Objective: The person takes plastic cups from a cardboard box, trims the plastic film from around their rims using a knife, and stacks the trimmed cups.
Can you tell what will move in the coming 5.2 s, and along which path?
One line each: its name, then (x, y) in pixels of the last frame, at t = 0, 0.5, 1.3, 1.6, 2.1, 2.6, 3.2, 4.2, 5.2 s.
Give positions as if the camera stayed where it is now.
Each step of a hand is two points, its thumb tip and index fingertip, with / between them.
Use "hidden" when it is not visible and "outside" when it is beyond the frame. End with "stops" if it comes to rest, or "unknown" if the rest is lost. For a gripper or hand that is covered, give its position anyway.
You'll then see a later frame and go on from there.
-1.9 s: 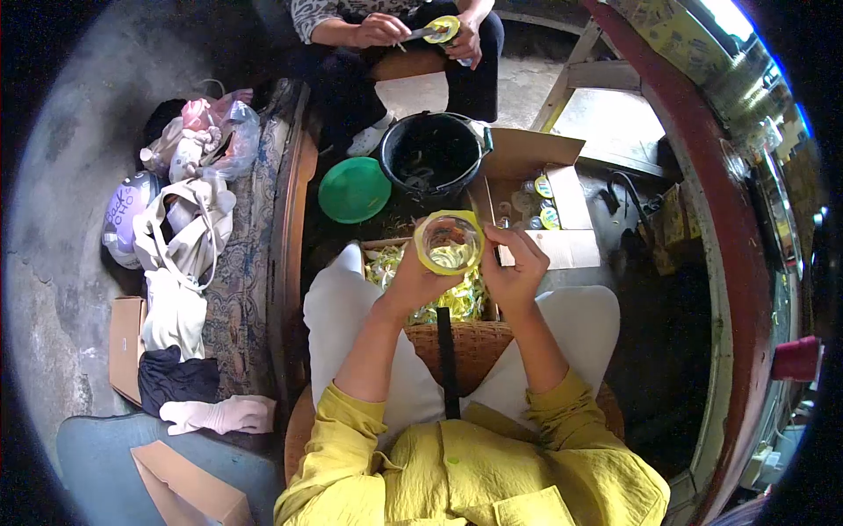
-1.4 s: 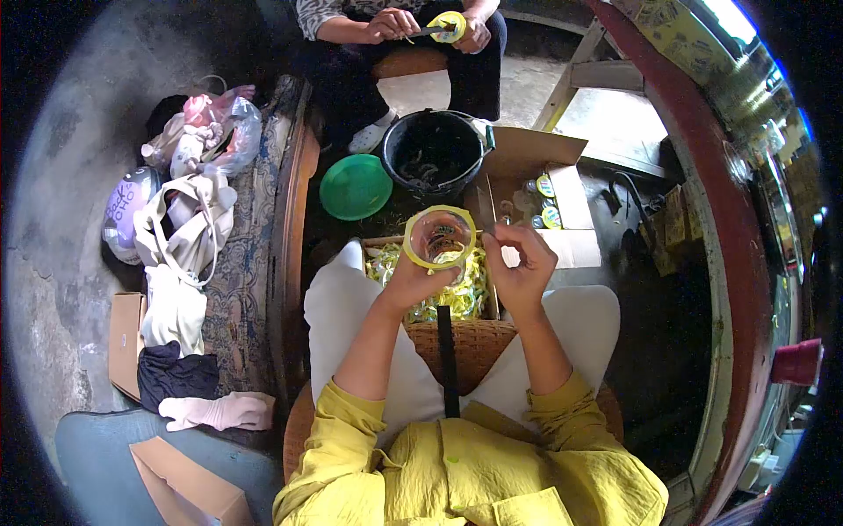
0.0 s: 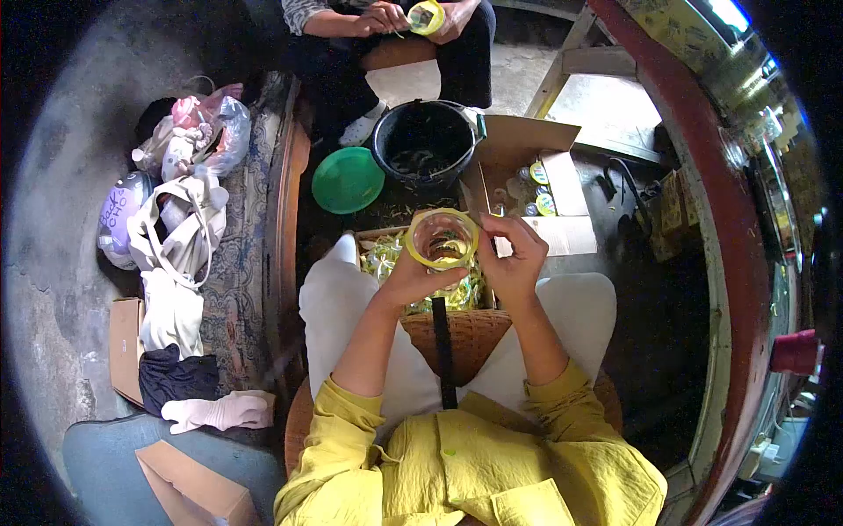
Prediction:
clear plastic cup with yellow rim: (443, 242) (422, 223) (426, 220) (430, 221) (437, 224) (447, 232) (441, 236) (442, 243) (430, 220)
left hand: (466, 273)/(453, 219) (450, 246)/(427, 204) (453, 236)/(432, 202) (456, 240)/(435, 206) (463, 247)/(442, 208) (465, 259)/(449, 207) (468, 261)/(439, 209) (459, 275)/(450, 220) (457, 238)/(419, 200)

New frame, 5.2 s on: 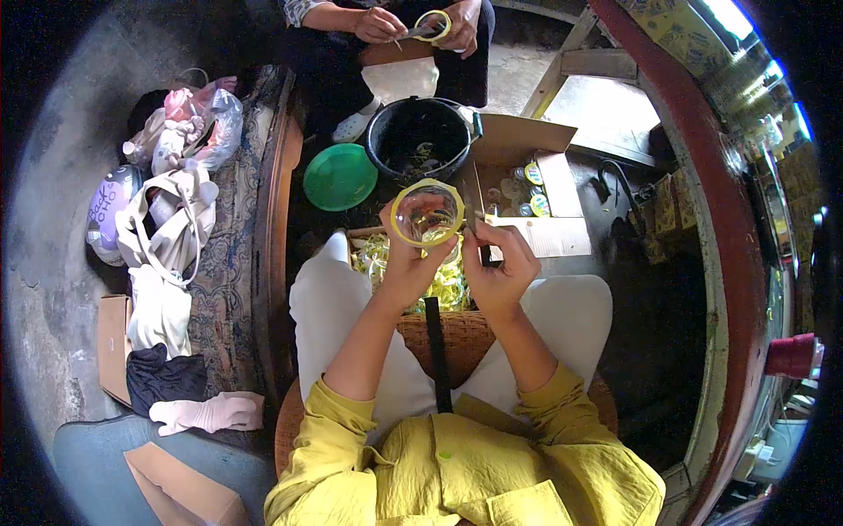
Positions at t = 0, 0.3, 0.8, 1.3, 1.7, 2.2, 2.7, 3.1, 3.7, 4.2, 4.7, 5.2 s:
clear plastic cup with yellow rim: (428, 218) (432, 218) (446, 229) (429, 219) (429, 217) (439, 216) (447, 223) (439, 218) (441, 219) (450, 221) stops
small knife: (470, 221) (473, 219) (483, 213) (478, 220) (471, 221) (482, 219) (488, 213) (484, 216) (483, 215) (489, 213) stops
left hand: (455, 237)/(417, 198) (457, 240)/(420, 199) (468, 254)/(436, 204) (455, 240)/(424, 197) (452, 240)/(422, 200) (459, 242)/(413, 199) (468, 251)/(421, 203) (450, 241)/(414, 196) (461, 243)/(418, 206) (468, 248)/(424, 203) (467, 250)/(428, 200) (461, 250)/(429, 199)
right hand: (471, 233)/(478, 224) (472, 233)/(479, 224) (483, 229)/(491, 219) (478, 235)/(485, 226) (471, 236)/(479, 228) (479, 232)/(490, 225) (488, 228)/(496, 217) (486, 232)/(494, 221) (481, 231)/(488, 224) (490, 228)/(496, 218) stops

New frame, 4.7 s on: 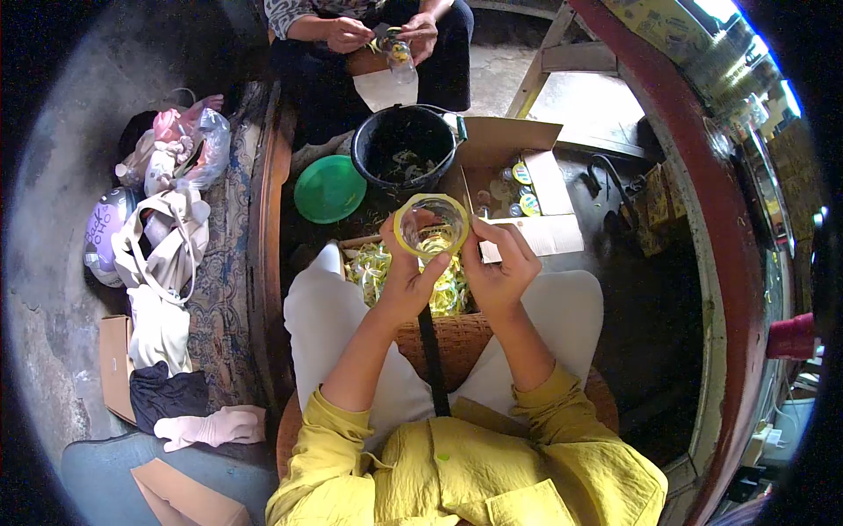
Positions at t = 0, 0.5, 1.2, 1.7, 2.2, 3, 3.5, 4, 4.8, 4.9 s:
clear plastic cup with yellow rim: (432, 229) (431, 230) (431, 233) (420, 224) (423, 228) (417, 234) (412, 226) (430, 237) (423, 243) (425, 245)
small knife: (470, 214) (470, 215) (471, 217) (463, 216) (463, 218) (458, 223) (453, 226) (469, 219) (457, 219) (455, 219)
left hand: (449, 255)/(408, 209) (443, 256)/(409, 207) (444, 260)/(412, 208) (426, 249)/(405, 202) (444, 254)/(408, 204) (446, 257)/(408, 211) (440, 244)/(402, 205) (451, 261)/(420, 215) (443, 269)/(424, 218) (443, 271)/(427, 220)
right hand: (472, 232)/(477, 220) (471, 231)/(474, 220) (470, 231)/(478, 218) (464, 236)/(471, 224) (464, 235)/(471, 224) (462, 236)/(466, 225) (457, 239)/(462, 232) (467, 232)/(472, 223) stops

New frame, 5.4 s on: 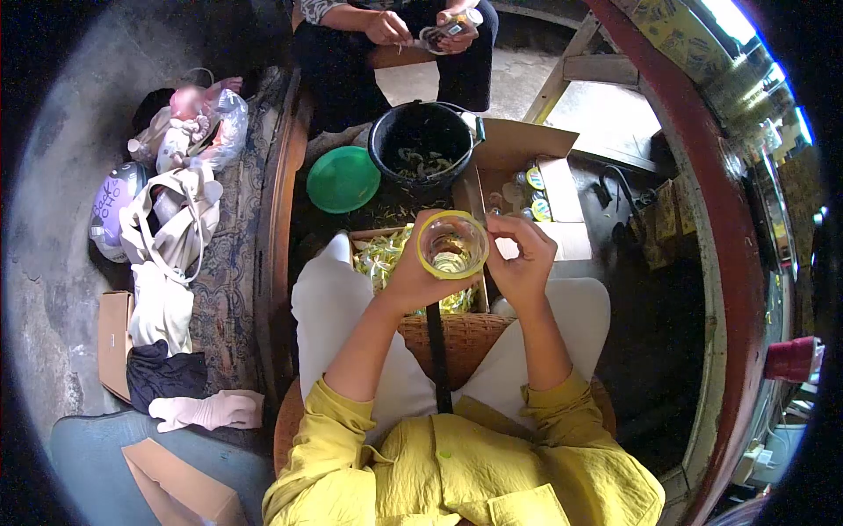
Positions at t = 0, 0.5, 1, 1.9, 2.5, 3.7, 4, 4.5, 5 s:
clear plastic cup with yellow rim: (452, 246) (448, 227) (442, 224) (454, 228) (458, 236) (448, 236) (444, 231) (457, 239) (448, 225)
left hand: (477, 277)/(457, 218) (466, 255)/(444, 205) (464, 246)/(437, 203) (473, 252)/(444, 208) (480, 264)/(451, 211) (468, 263)/(443, 209) (464, 257)/(435, 206) (471, 266)/(451, 215) (465, 256)/(444, 200)
right hand: (486, 231)/(490, 219) (492, 236)/(499, 228) (486, 243)/(493, 236) (491, 234)/(499, 225) (491, 235)/(500, 227) (490, 240)/(498, 233) (484, 245)/(492, 238) (493, 237)/(500, 229) (491, 238)/(498, 229)

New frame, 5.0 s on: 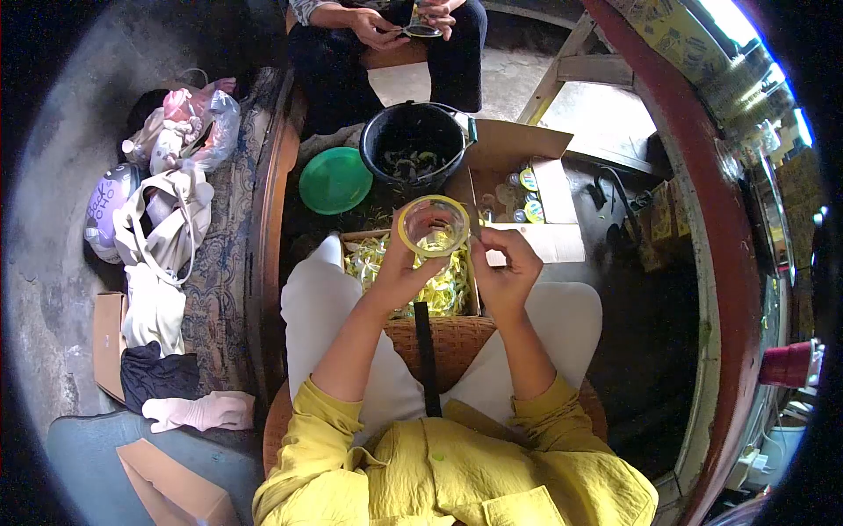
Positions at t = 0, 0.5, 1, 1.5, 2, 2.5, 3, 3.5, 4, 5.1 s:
clear plastic cup with yellow rim: (433, 229) (436, 231) (446, 248) (441, 248) (436, 243) (435, 243) (436, 245) (438, 246) (439, 256) (416, 222)
left hand: (450, 260)/(429, 203) (458, 257)/(431, 207) (467, 276)/(448, 219) (463, 280)/(448, 224) (462, 272)/(441, 217) (462, 269)/(443, 219) (459, 274)/(444, 223) (458, 274)/(446, 224) (453, 287)/(453, 233) (431, 251)/(410, 198)
right hand: (477, 242)/(484, 232) (475, 244)/(484, 236) (479, 240)/(485, 230) (480, 241)/(486, 234) (478, 251)/(487, 243) (474, 248)/(482, 242) (475, 248)/(485, 241) (475, 249)/(483, 242) (477, 246)/(482, 235) (464, 236)/(473, 217)

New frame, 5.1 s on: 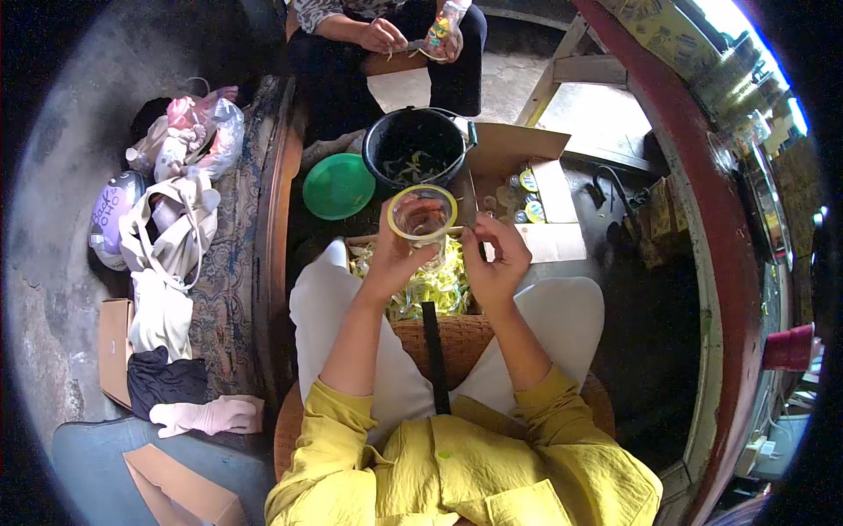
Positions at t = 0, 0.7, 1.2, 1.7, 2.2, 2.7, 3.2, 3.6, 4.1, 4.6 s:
clear plastic cup with yellow rim: (423, 221) (440, 230) (394, 205) (404, 209) (419, 200) (404, 185) (402, 182) (428, 199) (436, 198) (430, 210)
small knife: (469, 221) (480, 217) (467, 226) (554, 178) (754, 198) hidden hidden hidden hidden hidden
clear printed plastic cup with yellow rim: hidden (751, 138) (751, 138) (751, 138) (751, 138) (736, 134) (634, 82) (456, 121) (448, 172) (440, 195)
left hand: (439, 248)/(417, 198) (452, 261)/(437, 206) (404, 219)/(380, 185) (421, 234)/(393, 199) (420, 225)/(401, 197) (409, 198)/(396, 175) (419, 204)/(398, 172) (438, 227)/(422, 187) (440, 223)/(423, 178) (446, 231)/(429, 185)
right hand: (470, 233)/(477, 215) (479, 229)/(486, 212) (467, 235)/(472, 214) (547, 195)/(550, 187) (745, 215)/(759, 198) (747, 130)/(737, 105) (653, 106)/(663, 65) (434, 161)/(443, 137) (455, 168)/(473, 102) (438, 170)/(425, 158)

